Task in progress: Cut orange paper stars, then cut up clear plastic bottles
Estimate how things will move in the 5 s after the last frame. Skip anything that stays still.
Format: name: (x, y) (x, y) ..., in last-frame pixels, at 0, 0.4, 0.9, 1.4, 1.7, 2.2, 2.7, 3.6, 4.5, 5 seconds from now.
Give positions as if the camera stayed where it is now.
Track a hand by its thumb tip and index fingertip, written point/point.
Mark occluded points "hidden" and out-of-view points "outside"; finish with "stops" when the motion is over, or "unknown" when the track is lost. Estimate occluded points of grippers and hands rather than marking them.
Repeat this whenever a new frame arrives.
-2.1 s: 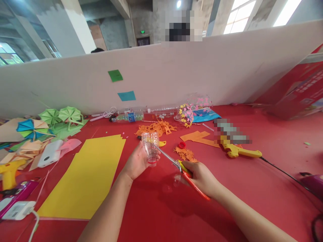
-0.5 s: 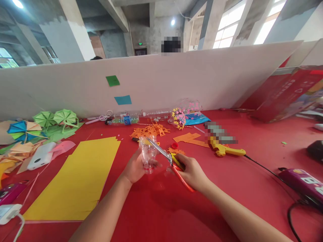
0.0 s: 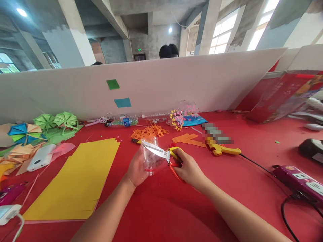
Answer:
clear plastic bottle top: (150, 156) (152, 158) (146, 154) (152, 161) (145, 153) (137, 145) (164, 157) (145, 148) (134, 140) (137, 141)
scissors with red and yellow handles: (169, 156) (165, 160) (166, 158) (168, 156) (167, 158) (180, 146) (179, 150) (173, 148) (169, 168) (168, 165)
left hand: (143, 147)/(156, 148) (148, 150)/(156, 152) (142, 147)/(151, 146) (148, 149)/(158, 155) (139, 143)/(146, 145) (137, 147)/(142, 139) (160, 161)/(158, 143) (139, 144)/(145, 137) (131, 140)/(135, 135) (134, 141)/(137, 135)
right hand: (173, 165)/(171, 159) (173, 168)/(169, 164) (172, 166)/(168, 159) (173, 164)/(170, 158) (174, 165)/(173, 160) (174, 150)/(181, 151) (171, 156)/(177, 156) (165, 152)/(172, 161) (165, 174)/(174, 185) (166, 170)/(173, 184)

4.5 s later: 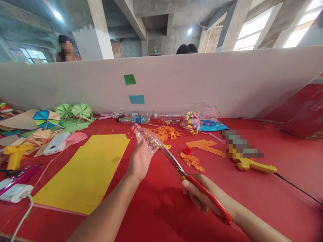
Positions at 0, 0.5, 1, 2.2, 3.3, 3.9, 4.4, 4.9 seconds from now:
clear plastic bottle top: (147, 138) (150, 139) (152, 139) (154, 141) (158, 144) (161, 146) (162, 149) (165, 150)
left hand: (145, 137)/(149, 132) (147, 138)/(150, 132) (151, 140)/(153, 132) (152, 142)/(152, 130) (156, 146)/(152, 132) (158, 150)/(153, 135) (162, 152)/(156, 137) (165, 153)/(159, 137)

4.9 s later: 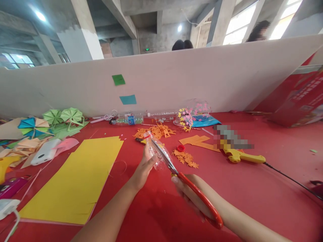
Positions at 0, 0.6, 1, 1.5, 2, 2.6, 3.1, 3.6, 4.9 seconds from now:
clear plastic bottle top: (156, 150) (153, 147) (136, 141) (140, 141) (142, 142) (141, 140) (143, 141) (146, 143) (151, 146)
left hand: (156, 154)/(150, 137) (154, 149)/(151, 135) (131, 138)/(138, 135) (137, 139)/(143, 137) (139, 141)/(144, 136) (139, 141)/(143, 134) (142, 143)/(143, 133) (146, 146)/(142, 134) (152, 151)/(147, 135)
right hand: (169, 176)/(184, 195) (170, 175)/(181, 193) (171, 180)/(186, 192) (168, 185)/(184, 196) (169, 182)/(181, 195) (165, 183)/(183, 195) (166, 182)/(180, 197) (168, 180)/(178, 197) (170, 176)/(181, 195)

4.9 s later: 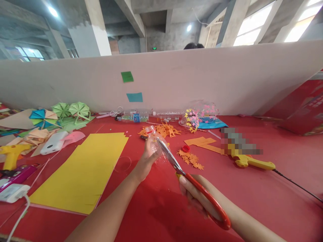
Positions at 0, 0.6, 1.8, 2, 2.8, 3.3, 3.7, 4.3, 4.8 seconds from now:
clear plastic bottle top: (157, 144) (156, 144) (154, 143) (155, 144) (160, 148) (144, 138) (140, 138) (146, 140) (148, 139)
left hand: (159, 148)/(153, 133) (159, 148)/(153, 133) (158, 149)/(154, 135) (159, 150)/(155, 135) (164, 153)/(160, 138) (145, 138)/(146, 131) (137, 135)/(141, 135) (146, 138)/(148, 135) (147, 139)/(149, 135)
right hand: (177, 175)/(186, 194) (178, 174)/(188, 194) (176, 177)/(189, 194) (177, 172)/(185, 193) (173, 173)/(187, 196) (174, 180)/(184, 198) (173, 187)/(191, 195) (173, 183)/(189, 195) (174, 181)/(185, 196)

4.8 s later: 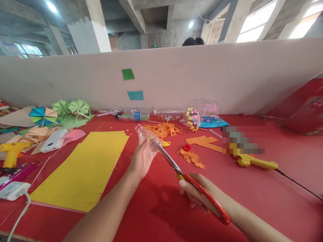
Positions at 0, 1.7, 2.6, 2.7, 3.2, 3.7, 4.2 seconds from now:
clear plastic bottle top: (149, 138) (151, 137) (158, 142) (158, 142) (161, 146) (162, 146) (154, 140)
left hand: (149, 137)/(150, 133) (153, 141)/(147, 130) (162, 148)/(154, 132) (162, 147)/(155, 132) (166, 151)/(160, 134) (167, 153)/(160, 136) (157, 142)/(152, 131)
right hand: (176, 180)/(187, 195) (173, 180)/(190, 196) (177, 173)/(188, 193) (177, 173)/(189, 193) (179, 171)/(187, 192) (176, 173)/(189, 191) (177, 173)/(184, 194)

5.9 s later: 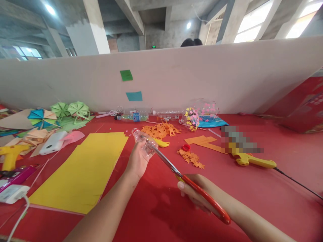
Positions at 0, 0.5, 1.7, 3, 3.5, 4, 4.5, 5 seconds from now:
clear plastic bottle top: (145, 141) (147, 142) (147, 141) (152, 142) (151, 142) (154, 144) stops
left hand: (146, 140)/(147, 138) (148, 141)/(148, 139) (149, 141)/(148, 138) (154, 145)/(148, 132) (154, 145)/(148, 132) (159, 148)/(153, 135) (158, 148)/(154, 135) (162, 149)/(158, 139)
right hand: (174, 182)/(188, 197) (174, 182)/(187, 199) (173, 181)/(188, 198) (174, 177)/(186, 197) (171, 180)/(190, 195) (175, 174)/(186, 195) (173, 176)/(189, 193) (174, 173)/(188, 192)

